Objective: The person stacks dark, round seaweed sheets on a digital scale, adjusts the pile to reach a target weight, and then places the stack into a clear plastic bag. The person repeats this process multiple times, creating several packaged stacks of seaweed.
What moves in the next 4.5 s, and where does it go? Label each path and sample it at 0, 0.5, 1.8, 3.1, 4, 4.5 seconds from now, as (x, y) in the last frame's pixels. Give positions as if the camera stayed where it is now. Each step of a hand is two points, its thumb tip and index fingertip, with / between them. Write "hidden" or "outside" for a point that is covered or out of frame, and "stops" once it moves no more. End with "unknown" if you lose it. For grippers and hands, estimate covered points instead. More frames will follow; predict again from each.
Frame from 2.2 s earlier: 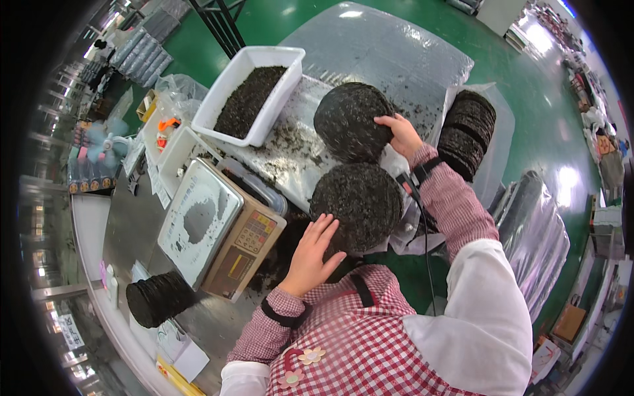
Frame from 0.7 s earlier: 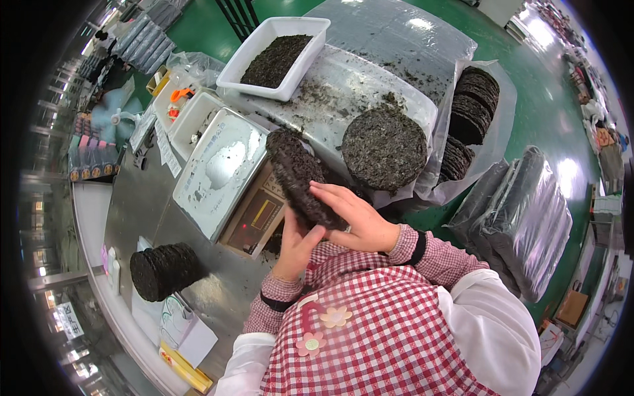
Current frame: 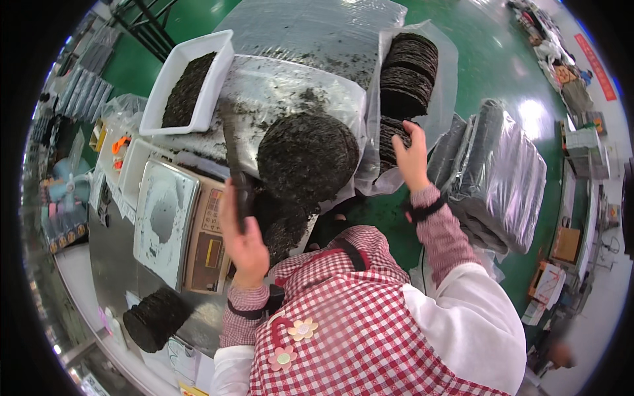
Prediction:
thin bunch of round seaweed sheets: (236, 168) (299, 156) hidden hidden hidden hidden
bunch of round seaweed sheets: (394, 139) (390, 134) (208, 184) (212, 224) (200, 234) (210, 232)
left hand: (248, 217)/(230, 189) (311, 208)/(307, 170) (223, 246)/(202, 217) (219, 256)/(208, 238) (189, 284)/(192, 250) (210, 285)/(210, 246)
right hand: (396, 138)/(405, 124) (385, 140)/(391, 120) (249, 242)/(236, 194) (273, 231)/(246, 209) (297, 208)/(286, 165) (250, 280)/(219, 228)

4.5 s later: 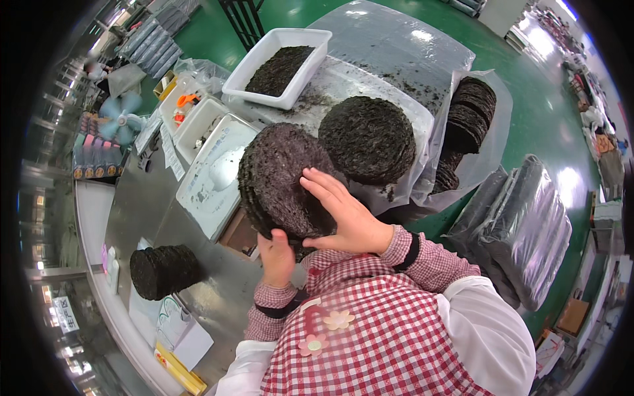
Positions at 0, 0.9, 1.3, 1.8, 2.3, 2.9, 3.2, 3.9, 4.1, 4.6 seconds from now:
tall stack of round seaweed sheets: (367, 140) (367, 140) (367, 140) (367, 140) (367, 140) (367, 145) (369, 88) (366, 130) (356, 124) (265, 128)
bunch of round seaweed sheets: (287, 183) (269, 187) (288, 182) (268, 175) (335, 112) hidden hidden hidden hidden hidden
left hand: (271, 230)/(275, 201) (228, 231)/(251, 194) (245, 235)/(270, 189) (255, 214)/(252, 198) (336, 168)/(327, 131) (317, 160)/(314, 142) (301, 92)/(312, 89) (314, 116)/(321, 116) (294, 112)/(311, 112) (256, 169)/(222, 134)
right hand: (313, 237)/(307, 177) (373, 178)/(373, 143) (308, 250)/(299, 184) (390, 155)/(390, 127) (429, 130)/(426, 129) (416, 128)/(392, 131) (435, 86)/(421, 87) (408, 133)/(403, 129) (404, 144)/(396, 137) (335, 116)/(303, 129)

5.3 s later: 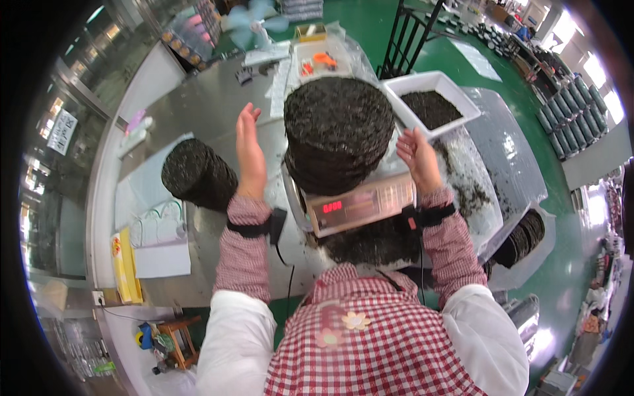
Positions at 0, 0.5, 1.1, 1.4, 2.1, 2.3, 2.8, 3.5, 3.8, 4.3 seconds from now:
bunch of round seaweed sheets: hidden hidden hidden (506, 247) (502, 244) (518, 246) (465, 215) (441, 220) (435, 223) (446, 221)
left hand: (245, 116)/(250, 106) (277, 122)/(301, 121) (238, 195)/(246, 192) (342, 230)/(341, 226) (446, 285)/(440, 274) (464, 278)/(460, 266) (465, 241)/(451, 219) (426, 243)/(415, 221) (429, 243)/(412, 224) (438, 241)/(426, 226)
right hand: (418, 128)/(402, 132) (382, 120)/(362, 119) (503, 220)/(507, 221) (503, 257)/(518, 250) (500, 254)/(512, 241) (514, 257)/(528, 251) (453, 254)/(471, 234) (441, 265)/(456, 225) (454, 254)/(459, 228) (441, 262)/(460, 222)

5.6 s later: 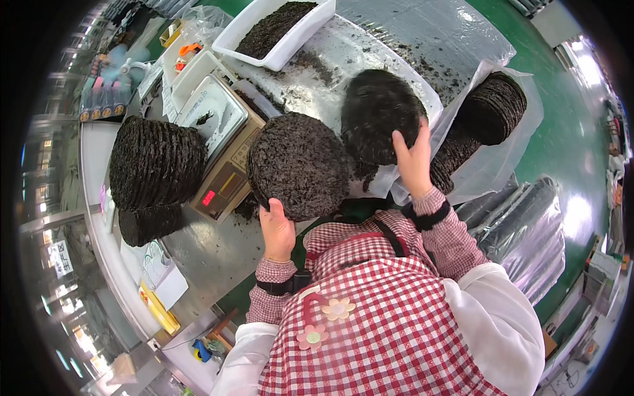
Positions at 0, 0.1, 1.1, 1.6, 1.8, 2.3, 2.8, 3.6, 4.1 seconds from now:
bunch of round seaweed sheets: (298, 165) (299, 165) (303, 167) (300, 173) (305, 169) (308, 167) (300, 152) (355, 114) (326, 86)
left hand: (273, 197)/(280, 186) (269, 197)/(282, 187) (283, 207)/(287, 179) (289, 213)/(285, 182) (302, 205)/(293, 180) (291, 202)/(290, 183) (284, 183)/(274, 169) (334, 110)/(331, 97) (335, 107)/(318, 89)
right hand: (369, 160)/(380, 132) (396, 132)/(428, 114) (313, 228)/(318, 166) (319, 225)/(317, 173) (324, 212)/(322, 169) (328, 204)/(336, 153) (427, 117)/(445, 110) (404, 89)/(371, 101) (355, 75)/(352, 82)

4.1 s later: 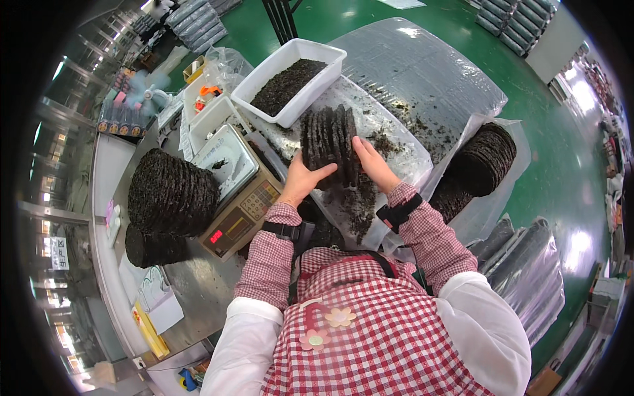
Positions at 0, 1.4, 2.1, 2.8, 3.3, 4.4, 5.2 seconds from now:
tall stack of round seaweed sheets: (172, 193) (151, 195) stops
bunch of round seaweed sheets: (329, 147) (117, 171) hidden hidden hidden hidden hidden
left hand: (336, 166)/(322, 148) (83, 210)/(80, 191) (107, 222)/(120, 201) (152, 252)/(147, 243) (263, 260)/(261, 251) (114, 235)/(112, 218) (129, 216)/(105, 226)
right hand: (354, 138)/(352, 143) (154, 125)/(148, 133) (192, 123)/(201, 114) (368, 225)/(372, 223) (297, 179)/(302, 176) (139, 152)/(162, 132) (122, 147)/(124, 116)

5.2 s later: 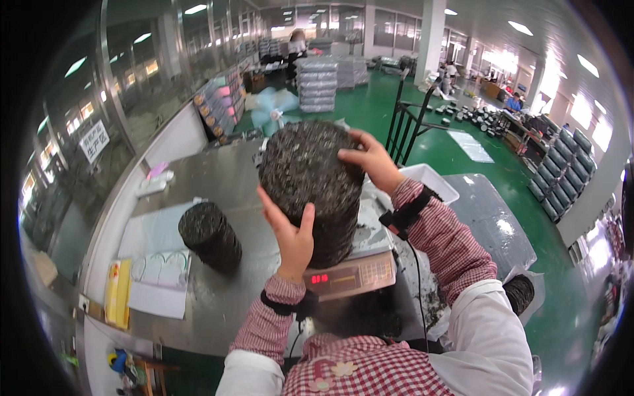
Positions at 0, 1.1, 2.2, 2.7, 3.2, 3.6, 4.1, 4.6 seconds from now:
single round seaweed sheet: (310, 168) (422, 262) (416, 263) stops
torn piece of seaweed: hidden hidden hidden (342, 308) (342, 308) (338, 312) (326, 178) (311, 173)
left hand: (309, 207)/(261, 188) (259, 285)/(249, 282) (274, 258)/(265, 245) (254, 309)/(251, 304) (272, 315)/(268, 308) (287, 311)/(281, 302) (261, 209)/(250, 188) (286, 197)/(285, 187)
right hand: (342, 153)/(347, 132) (436, 267)/(448, 265) (334, 155)/(335, 143) (362, 326)/(356, 316) (341, 334)/(334, 325) (347, 323)/(344, 318) (359, 190)/(347, 187) (325, 161)/(325, 155)

